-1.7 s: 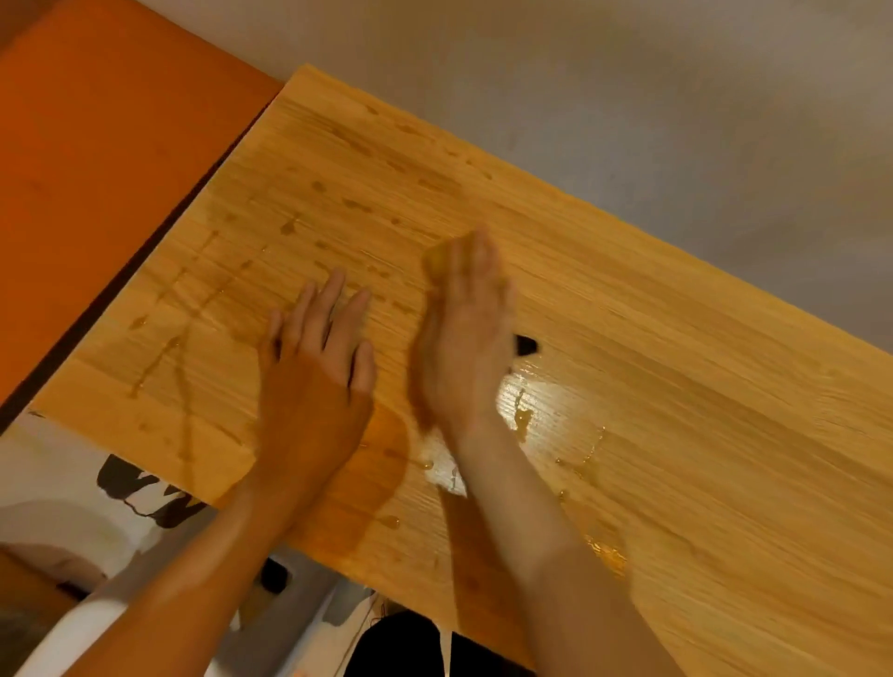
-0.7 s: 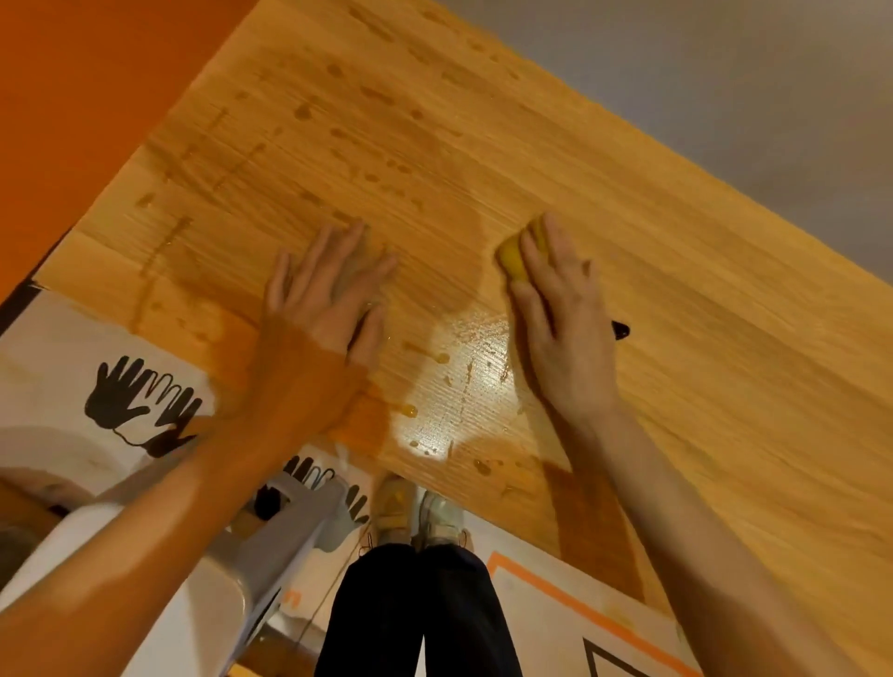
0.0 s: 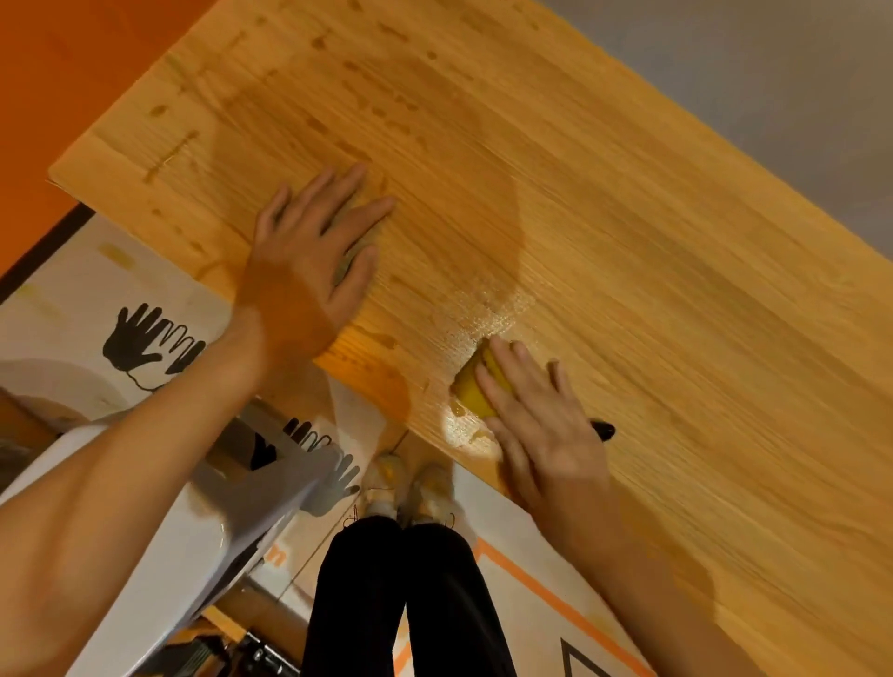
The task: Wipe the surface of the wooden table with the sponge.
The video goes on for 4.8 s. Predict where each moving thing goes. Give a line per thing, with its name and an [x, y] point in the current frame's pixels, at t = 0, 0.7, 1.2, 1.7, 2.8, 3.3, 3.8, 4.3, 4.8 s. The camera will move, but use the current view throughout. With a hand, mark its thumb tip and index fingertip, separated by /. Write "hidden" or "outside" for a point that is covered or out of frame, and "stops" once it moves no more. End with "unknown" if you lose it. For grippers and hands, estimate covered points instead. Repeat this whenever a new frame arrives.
yellow sponge cloth with black trim: [483, 388] [534, 282] [433, 333] [417, 440] [338, 378] [230, 297] [218, 269] [236, 264] [282, 280]
left hand: [370, 238]/[384, 193] [374, 242]/[389, 196] [289, 208]/[308, 166] [258, 209]/[278, 152] [112, 156]/[119, 98] [92, 157]/[105, 105] [96, 156]/[84, 97] [166, 166]/[149, 113] [162, 157]/[145, 106]
right hand: [493, 412]/[481, 361] [532, 299]/[540, 251] [436, 352]/[438, 298] [429, 471]/[410, 418] [351, 411]/[298, 368] [262, 341]/[197, 290] [225, 289]/[218, 234] [246, 275]/[235, 234] [294, 295]/[274, 251]

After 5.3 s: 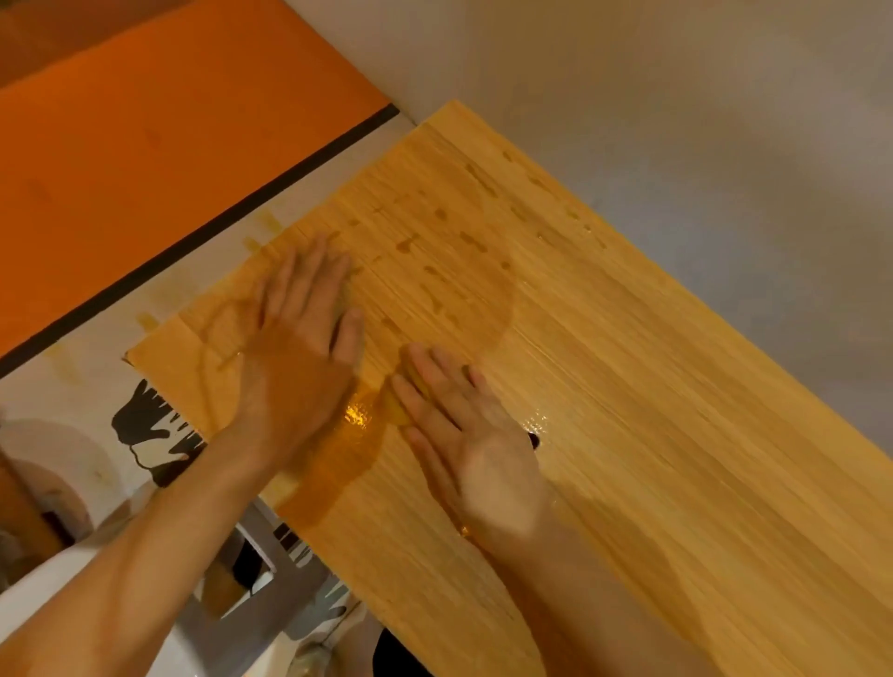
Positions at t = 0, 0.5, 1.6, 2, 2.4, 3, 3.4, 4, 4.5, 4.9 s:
yellow sponge cloth with black trim: [407, 402] [490, 309] [478, 140] [438, 108] [443, 144] [458, 132] [358, 235] [452, 299] [347, 408] [291, 247]
left hand: [352, 303]/[339, 249] [391, 262]/[373, 213] [389, 254]/[381, 211] [390, 258]/[378, 209] [389, 251]/[377, 201] [302, 315]/[277, 267] [300, 312]/[275, 265] [301, 315]/[277, 266] [301, 314]/[276, 262] [217, 386]/[152, 340]
right hand: [411, 424]/[398, 371] [503, 330]/[496, 284] [482, 151]/[481, 116] [445, 112]/[444, 81] [450, 151]/[440, 118] [461, 139]/[454, 115] [373, 244]/[345, 206] [465, 314]/[442, 282] [362, 426]/[333, 380] [292, 258]/[286, 215]

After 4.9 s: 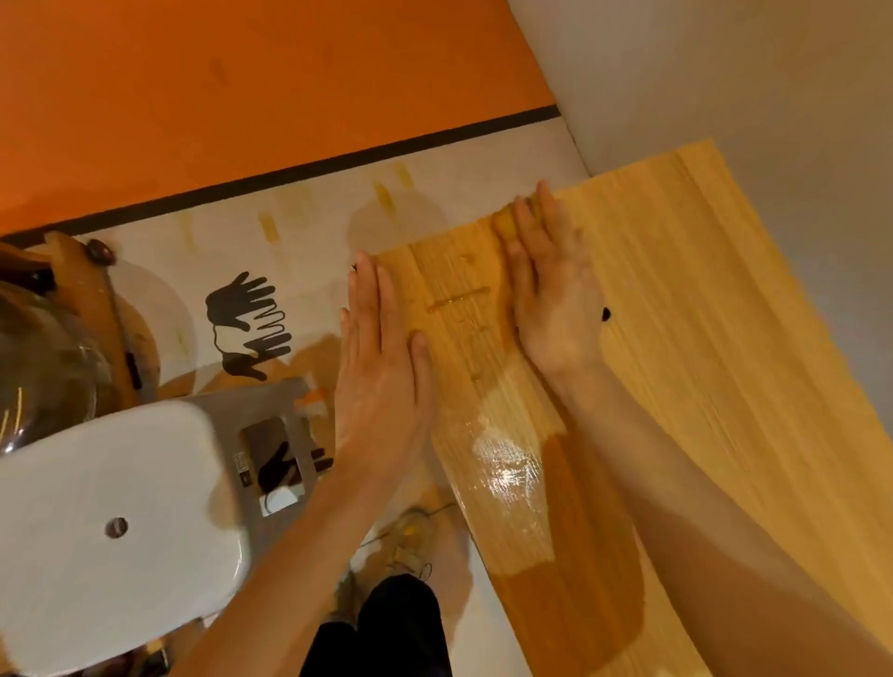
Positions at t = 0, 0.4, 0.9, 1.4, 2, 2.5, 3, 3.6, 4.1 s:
yellow sponge cloth with black trim: [515, 226] [636, 211] [518, 409] [467, 341] [445, 429] [392, 270] [479, 207] [534, 185] [667, 139]
left hand: [414, 329]/[373, 266] [411, 328]/[371, 266] [419, 412]/[367, 351] [432, 433]/[382, 379] [435, 437]/[399, 381] [394, 353]/[343, 300] [394, 332]/[345, 269] [509, 290]/[474, 224] [586, 288]/[549, 222]
right hand: [516, 238]/[521, 195] [639, 220]/[649, 189] [524, 441]/[513, 383] [481, 368]/[471, 314] [462, 460]/[434, 414] [412, 287]/[393, 249] [490, 194]/[483, 206] [545, 183]/[526, 182] [638, 159]/[642, 127]

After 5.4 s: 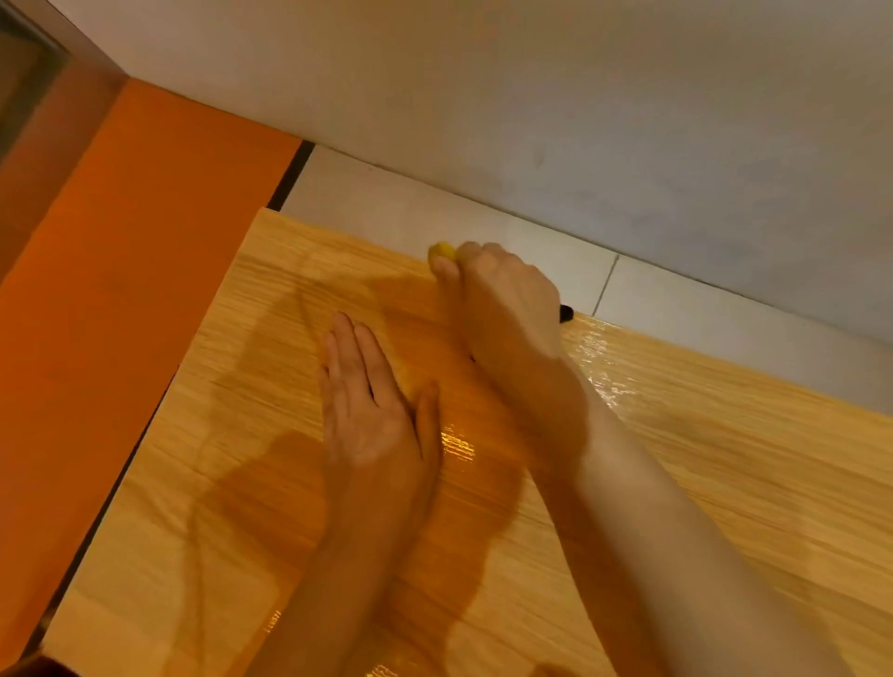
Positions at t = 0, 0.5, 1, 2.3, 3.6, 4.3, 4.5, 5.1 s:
yellow sponge cloth with black trim: [448, 257] [568, 305] [800, 395] outside outside outside outside outside
left hand: [426, 381]/[358, 326] [424, 375]/[353, 319] [506, 433]/[442, 348] outside outside outside outside outside
right hand: [449, 249]/[459, 269] [533, 286]/[523, 278] [769, 349]/[743, 343] outside outside outside outside outside

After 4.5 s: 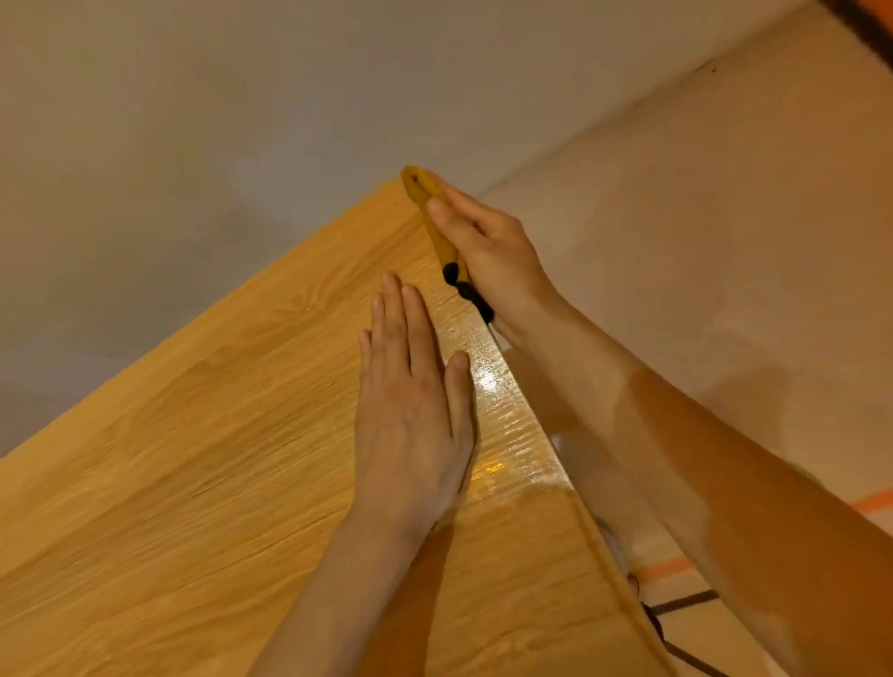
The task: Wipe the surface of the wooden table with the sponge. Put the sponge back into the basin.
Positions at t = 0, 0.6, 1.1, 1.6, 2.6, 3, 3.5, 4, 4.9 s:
yellow sponge cloth with black trim: [441, 237] [477, 290] [652, 631] [602, 547] outside outside outside [736, 598] [717, 562]
left hand: [452, 350]/[405, 283] [459, 339]/[410, 272] [450, 340]/[398, 282] [515, 665]/[470, 561] unknown
right hand: [429, 216]/[425, 191] [471, 283]/[463, 242] [619, 604]/[614, 527] [586, 540]/[589, 470] outside outside outside [807, 645]/[802, 629] [789, 597]/[801, 591]

